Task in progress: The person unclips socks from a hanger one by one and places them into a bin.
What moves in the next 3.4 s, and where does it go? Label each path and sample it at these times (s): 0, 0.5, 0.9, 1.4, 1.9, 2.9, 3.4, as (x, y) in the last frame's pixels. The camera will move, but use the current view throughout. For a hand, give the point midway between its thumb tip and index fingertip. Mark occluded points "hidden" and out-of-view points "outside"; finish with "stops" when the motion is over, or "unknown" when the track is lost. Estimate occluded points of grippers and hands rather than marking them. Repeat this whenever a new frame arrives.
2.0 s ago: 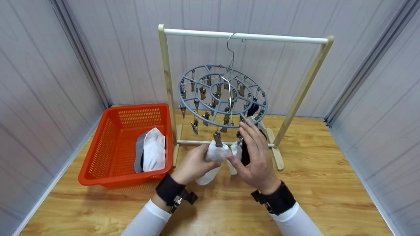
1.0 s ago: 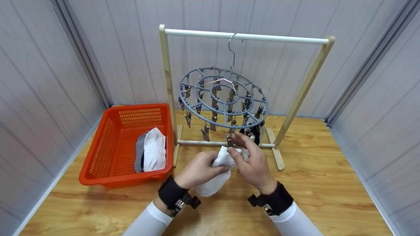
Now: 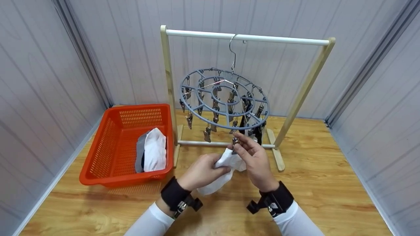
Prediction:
white sock: (221, 176) (222, 174) (222, 173) (222, 173) (221, 174) (213, 171) (199, 160)
left hand: (228, 165) (227, 166) (226, 166) (226, 167) (224, 166) (218, 161) (204, 150)
right hand: (233, 138) (234, 138) (236, 138) (235, 139) (236, 138) (239, 137) (250, 133)

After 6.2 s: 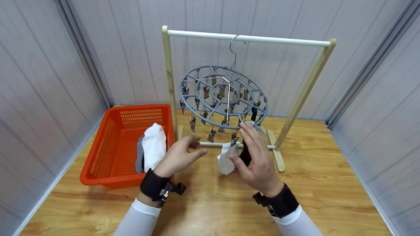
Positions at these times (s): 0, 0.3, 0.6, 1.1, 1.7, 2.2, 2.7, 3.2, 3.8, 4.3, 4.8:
white sock: (227, 159) (227, 159) (227, 159) (222, 156) (219, 162) (220, 167) (221, 172) stops
left hand: (202, 144) (213, 150) (221, 154) (220, 155) (217, 159) (221, 162) (226, 165) stops
right hand: (235, 140) (248, 132) (249, 130) (241, 135) (240, 137) (238, 140) stops

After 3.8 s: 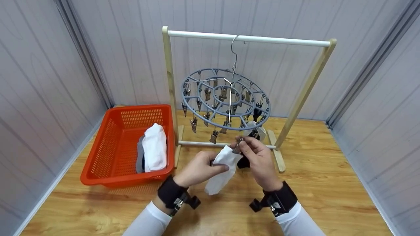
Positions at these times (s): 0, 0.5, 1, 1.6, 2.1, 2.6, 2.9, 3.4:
white sock: (222, 172) (223, 174) (220, 174) (219, 174) (217, 173) (211, 170) (204, 166) (186, 153)
left hand: (226, 165) (226, 166) (226, 167) (224, 167) (221, 165) (216, 162) (207, 157) (187, 143)
right hand: (236, 139) (235, 140) (236, 140) (237, 139) (239, 138) (252, 133) (257, 129) (256, 126)

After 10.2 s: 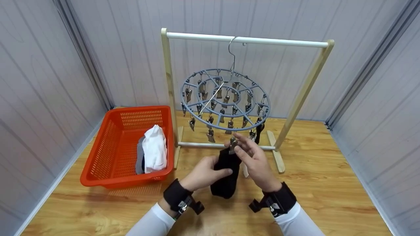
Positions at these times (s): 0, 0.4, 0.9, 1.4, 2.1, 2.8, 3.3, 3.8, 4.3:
black sock: (226, 172) (225, 173) (226, 172) (226, 173) (225, 173) (219, 177) (217, 174) (211, 170) (195, 161)
left hand: (229, 167) (230, 168) (230, 168) (230, 169) (230, 169) (226, 171) (222, 168) (217, 162) (200, 153)
right hand: (232, 139) (235, 138) (236, 140) (238, 140) (239, 138) (239, 138) (249, 134) (249, 130) (246, 132)

